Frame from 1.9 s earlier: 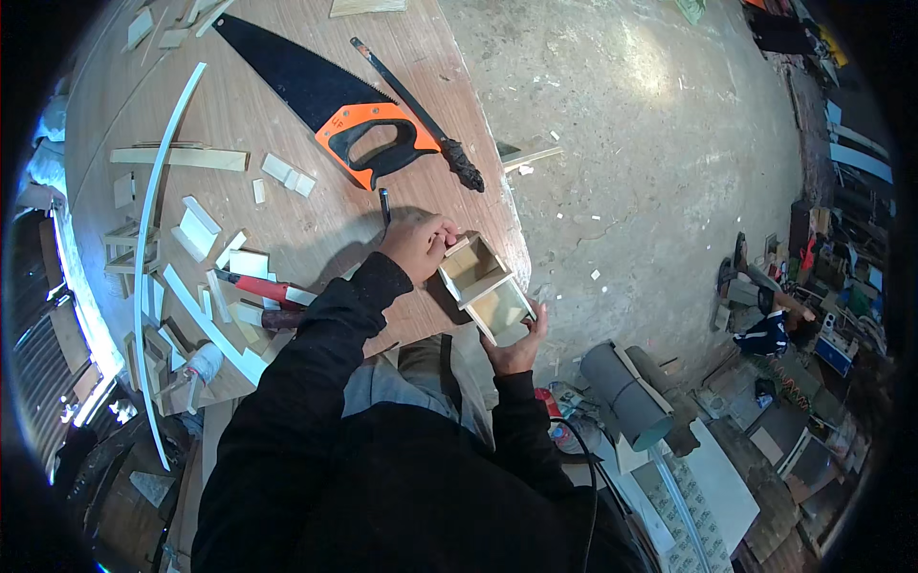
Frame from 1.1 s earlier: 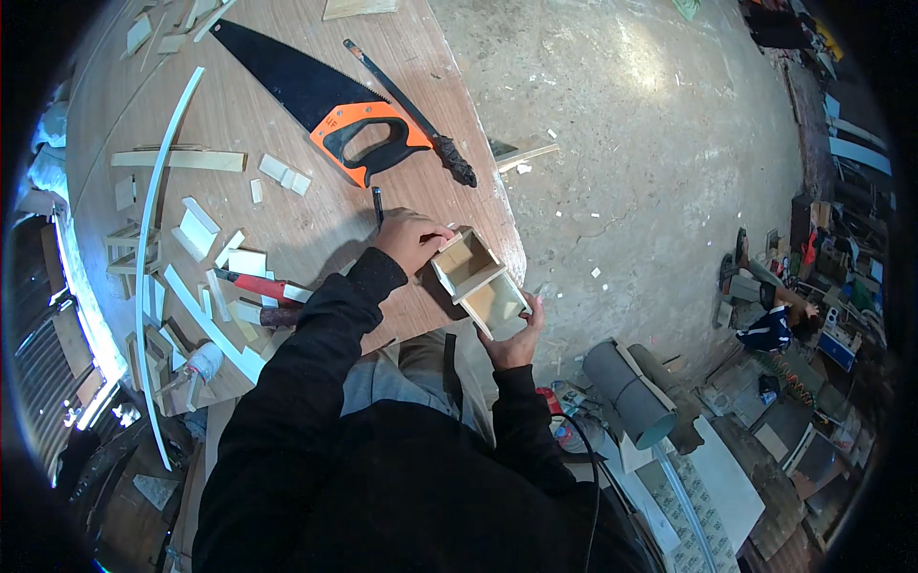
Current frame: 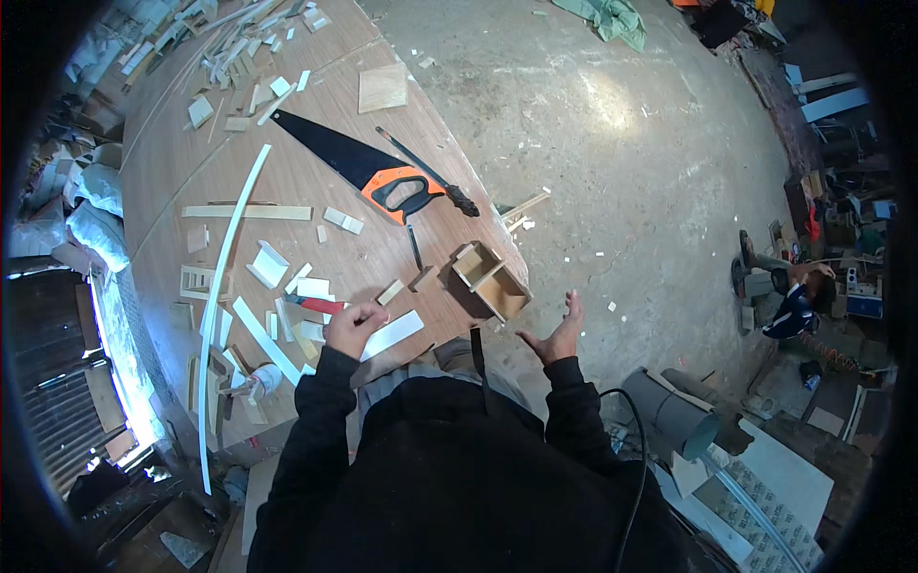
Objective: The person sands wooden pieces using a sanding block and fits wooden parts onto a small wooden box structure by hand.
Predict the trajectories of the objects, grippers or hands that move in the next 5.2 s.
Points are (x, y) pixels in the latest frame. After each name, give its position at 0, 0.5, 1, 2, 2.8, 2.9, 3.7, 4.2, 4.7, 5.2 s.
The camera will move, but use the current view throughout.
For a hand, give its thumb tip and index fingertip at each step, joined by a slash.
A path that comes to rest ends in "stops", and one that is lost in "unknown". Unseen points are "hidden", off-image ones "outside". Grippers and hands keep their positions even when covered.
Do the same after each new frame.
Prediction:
left hand: (384, 316)/(383, 318) (349, 378)/(355, 382) (336, 467)/(340, 467) (424, 464)/(424, 463) (586, 433)/(579, 432) (599, 432)/(594, 432) (556, 342)/(547, 343) (523, 316)/(520, 316) (575, 248)/(563, 254) (573, 275)/(571, 281)
right hand: (521, 331)/(574, 292) (432, 376)/(437, 336) (376, 464)/(360, 436) (459, 470)/(449, 445) (597, 425)/(600, 404) (600, 423)/(602, 403) (562, 325)/(553, 316) (539, 296)/(541, 294) (574, 222)/(574, 219) (574, 216)/(571, 218)

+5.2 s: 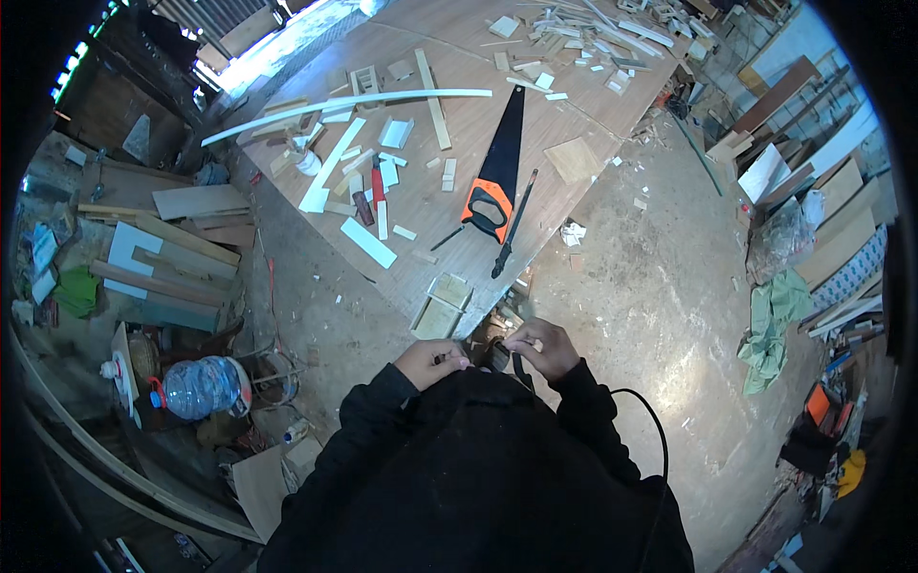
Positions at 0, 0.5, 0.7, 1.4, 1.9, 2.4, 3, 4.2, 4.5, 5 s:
left hand: (464, 361)/(461, 365) (445, 373)/(440, 373) (441, 366)/(435, 366) (388, 335)/(384, 336) (380, 315)/(378, 317) (407, 327)/(403, 324) (386, 311)/(385, 313) (391, 292)/(393, 297) (418, 313)/(416, 309) (429, 314)/(422, 306)
right hand: (516, 342)/(514, 341) (499, 356)/(501, 355) (497, 356)/(499, 356) (449, 347)/(458, 344) (415, 353)/(422, 354) (427, 351)/(434, 350) (420, 339)/(430, 341) (476, 378)/(463, 359) (476, 387)/(464, 367) (481, 399)/(474, 378)

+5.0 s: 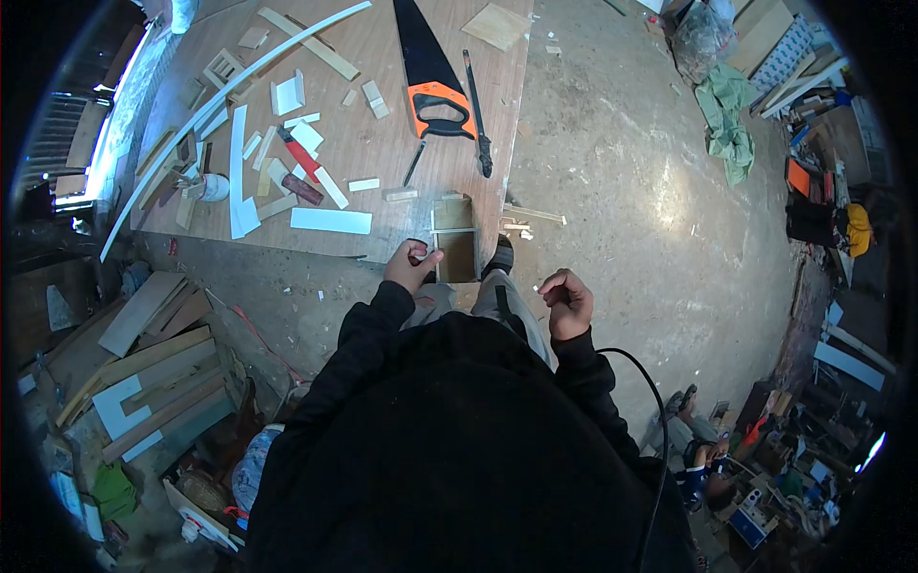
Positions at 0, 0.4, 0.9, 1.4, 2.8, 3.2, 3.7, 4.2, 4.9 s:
left hand: (439, 256)/(424, 252) (439, 254)/(427, 251) (439, 255)/(430, 253) (439, 255)/(431, 252) (436, 251)/(429, 249) (435, 250)/(429, 248) (424, 244)/(426, 246) (387, 258)/(395, 261) (476, 389)/(486, 379)
right hand: (560, 309)/(544, 293) (559, 309)/(541, 294) (557, 305)/(539, 290) (556, 302)/(537, 286) (556, 302)/(538, 287) (556, 306)/(537, 289) (557, 305)/(539, 291) (538, 318)/(517, 311) (502, 404)/(491, 387)

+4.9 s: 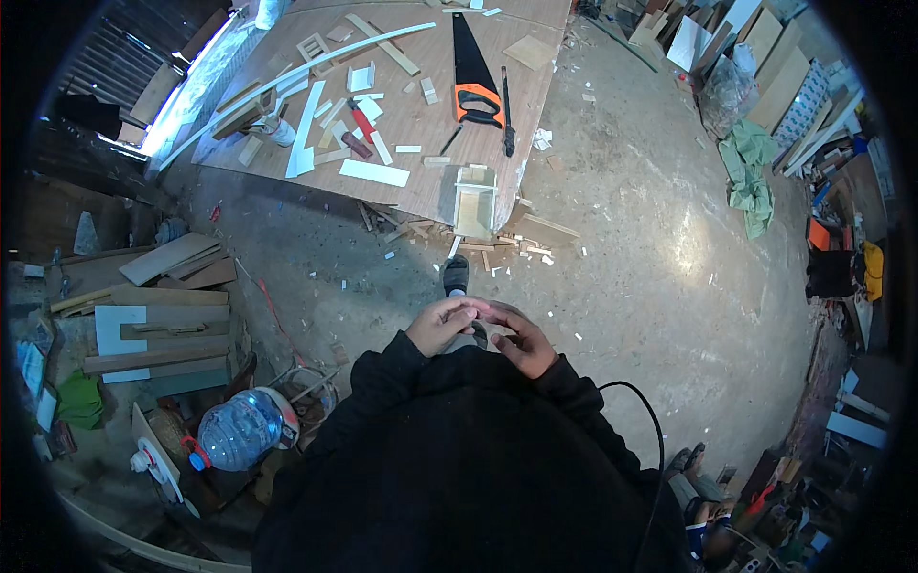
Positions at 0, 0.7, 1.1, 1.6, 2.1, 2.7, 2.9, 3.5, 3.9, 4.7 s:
left hand: (471, 311)/(484, 309) (435, 355)/(452, 347) (379, 314)/(400, 380) (273, 242)/(302, 286) (269, 216)/(298, 239) (286, 201)/(295, 201) (285, 177)/(289, 179) (302, 170)/(311, 174) (292, 178)/(296, 178) (304, 184)/(311, 154)
right hand: (495, 336)/(487, 313) (468, 363)/(451, 338) (399, 398)/(384, 368) (305, 315)/(304, 287) (285, 279)/(293, 260) (296, 225)/(306, 180) (324, 220)/(328, 180) (341, 192)/(345, 173) (340, 193)/(344, 180) (371, 196)/(378, 183)

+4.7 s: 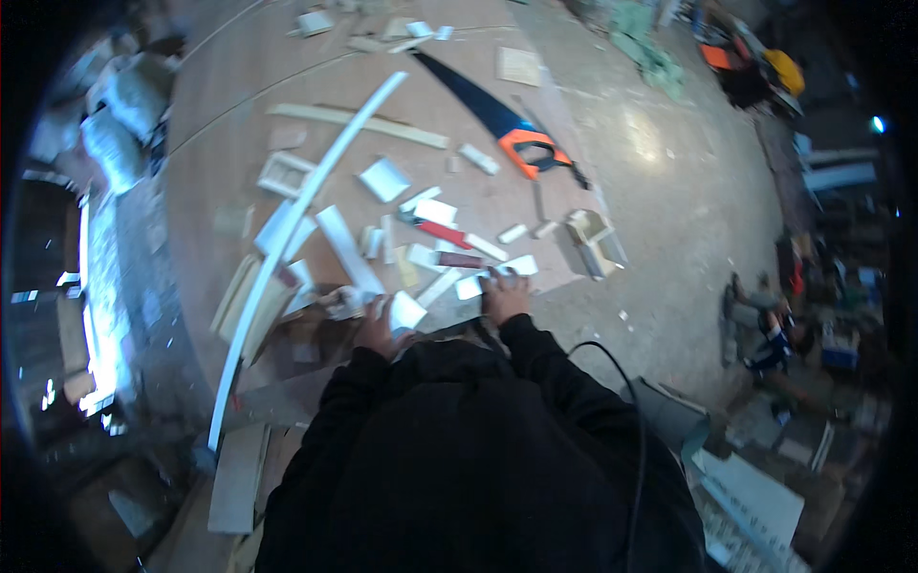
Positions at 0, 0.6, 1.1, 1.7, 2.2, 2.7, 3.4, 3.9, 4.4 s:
small white rectangular wooden panel: (406, 311) (409, 309) (549, 251) (584, 214) (579, 221) (579, 225) stops
left hand: (411, 333)/(389, 299) (411, 326)/(397, 282) (534, 275)/(549, 222) (563, 219)/(560, 223) (558, 226)/(550, 227) (560, 228)/(557, 234) (558, 230)/(555, 235) (557, 233)/(552, 236) (562, 223)/(551, 222)
right hand: (487, 295)/(481, 278) (500, 302)/(496, 276) (542, 259)/(539, 249) (593, 214)/(589, 214) (592, 216)/(588, 213) (588, 220)/(587, 219) (588, 220)/(589, 219) (590, 219)/(589, 218) (608, 221)/(604, 220)

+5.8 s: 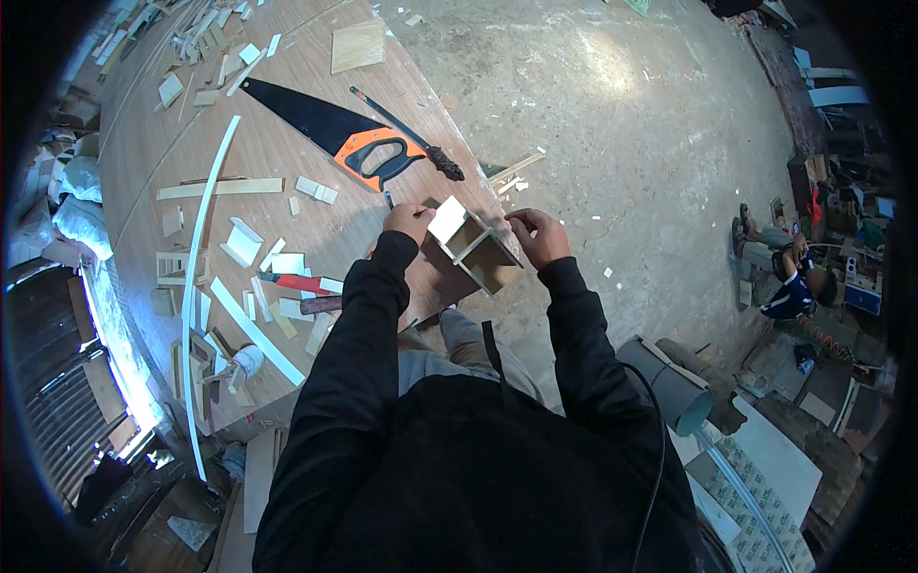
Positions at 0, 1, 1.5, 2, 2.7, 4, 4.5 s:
small white rectangular wooden panel: (446, 219) (374, 357) (343, 363) (304, 372) (308, 360) (277, 389) (358, 391)
left hand: (434, 213)/(427, 216) (360, 345)/(358, 335) (329, 376)/(328, 357) (289, 375)/(296, 369) (288, 350)/(301, 342) (251, 375)/(296, 359) (369, 390)/(371, 381)
right hand: (514, 222)/(513, 218) (383, 352)/(393, 354) (348, 358)/(355, 349) (309, 369)/(324, 360) (315, 362)/(329, 369) (280, 387)/(277, 373) (361, 372)/(358, 366)

